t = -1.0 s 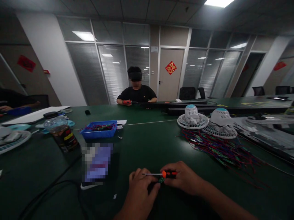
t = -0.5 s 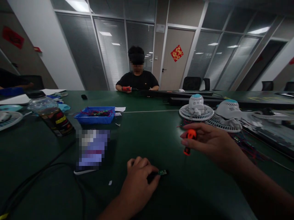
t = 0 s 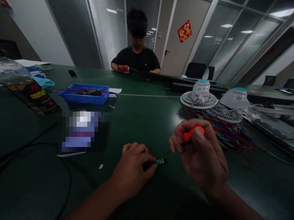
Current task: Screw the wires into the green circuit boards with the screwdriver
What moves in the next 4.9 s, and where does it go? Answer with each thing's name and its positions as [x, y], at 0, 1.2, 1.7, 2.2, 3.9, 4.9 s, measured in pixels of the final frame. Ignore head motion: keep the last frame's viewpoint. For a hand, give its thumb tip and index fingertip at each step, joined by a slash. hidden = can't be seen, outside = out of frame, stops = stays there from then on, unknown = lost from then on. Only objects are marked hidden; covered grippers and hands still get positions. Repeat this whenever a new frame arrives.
orange and black screwdriver: [190, 135] [186, 144] [182, 145] [170, 143] hidden [174, 139]
left hand: [154, 165]/[156, 162] [155, 168]/[158, 165] [155, 168]/[158, 166] [154, 167]/[158, 167] [151, 166]/[155, 171] [154, 165]/[159, 166]
right hand: [193, 130]/[185, 129] [192, 125]/[185, 138] [188, 129]/[181, 139] [154, 129]/[174, 141] [169, 153]/[184, 163] [164, 138]/[171, 140]

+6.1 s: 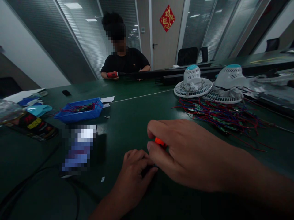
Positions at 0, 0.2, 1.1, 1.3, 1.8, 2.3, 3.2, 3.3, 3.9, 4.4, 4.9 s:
right hand: [148, 145]/[158, 149] [140, 140]/[158, 146] [150, 136]/[155, 137] [152, 140]/[154, 136] [147, 136]/[156, 139] [152, 144]/[161, 146] [154, 140]/[163, 144] [145, 140]/[163, 144] [156, 140]/[157, 138] [153, 136]/[157, 138] [156, 142]/[151, 135]

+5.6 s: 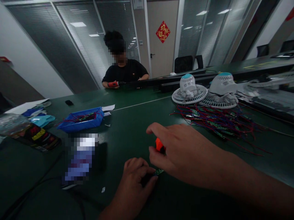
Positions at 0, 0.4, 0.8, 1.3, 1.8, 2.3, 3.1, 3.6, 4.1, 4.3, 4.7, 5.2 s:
left hand: [154, 176]/[156, 174] [153, 177]/[157, 173] [154, 176]/[157, 173] [153, 177]/[157, 172] [153, 177]/[157, 172] [154, 176]/[157, 172] [153, 176]/[157, 171] [153, 176]/[157, 171] [153, 177]/[156, 173] [154, 176]/[157, 170] [153, 176]/[158, 169] [154, 177]/[158, 166]
right hand: [152, 147]/[148, 134] [145, 151]/[155, 150] [151, 144]/[150, 137] [146, 150]/[160, 152] [152, 146]/[150, 135] [143, 146]/[159, 151] [142, 148]/[160, 151] [152, 146]/[150, 137] [152, 152]/[157, 151] [142, 146]/[158, 150] [153, 146]/[153, 139] [147, 144]/[155, 146]

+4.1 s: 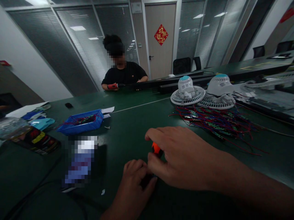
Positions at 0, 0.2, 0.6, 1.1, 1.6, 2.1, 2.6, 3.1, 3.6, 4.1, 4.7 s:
orange and black screwdriver: [156, 149] [158, 148] [158, 145] [158, 148] [156, 148] [159, 146] [159, 148] [161, 148] [160, 147] [161, 147] [167, 139]
left hand: [152, 178]/[155, 174] [153, 177]/[156, 172] [152, 177]/[157, 170] [153, 178]/[157, 167] [155, 177]/[158, 172] [155, 174]/[159, 170] [152, 172]/[156, 172] [151, 170]/[155, 169] [153, 173]/[159, 168] [152, 172]/[156, 169] [152, 174]/[154, 166]
right hand: [150, 153]/[155, 152] [140, 148]/[157, 151] [151, 147]/[151, 140] [146, 145]/[153, 147] [150, 152]/[152, 147] [150, 148]/[156, 145] [156, 151]/[158, 149] [156, 149]/[160, 149] [156, 149]/[159, 148] [154, 148]/[161, 147] [157, 140]/[159, 139]

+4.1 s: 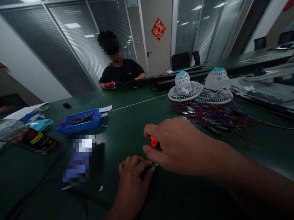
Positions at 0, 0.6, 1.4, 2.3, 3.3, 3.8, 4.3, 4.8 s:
orange and black screwdriver: [154, 143] [159, 135] [167, 136] [155, 153] [152, 100] [220, 123] [204, 144] [152, 130]
small green circuit board with wires: [154, 164] [152, 165] [152, 164] [148, 164] [134, 114] stops
small green circuit board with wires: hidden hidden hidden hidden hidden hidden [195, 146] [157, 168]
right hand: [147, 144]/[154, 143] [149, 137]/[152, 136] [155, 134]/[164, 138] [158, 156]/[151, 154] [153, 106]/[152, 102] [219, 128]/[218, 123] [205, 151]/[207, 147] [138, 137]/[143, 141]

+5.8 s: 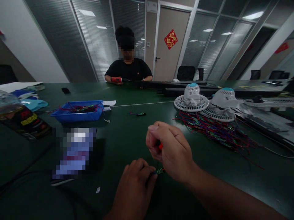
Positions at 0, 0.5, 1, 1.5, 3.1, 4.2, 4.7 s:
orange and black screwdriver: [160, 147] [157, 149] [161, 151] [172, 154] hidden [163, 150] [166, 144]
right hand: [149, 127]/[154, 145] [145, 130]/[150, 147] [156, 129]/[155, 147] [169, 135]/[167, 160] unknown

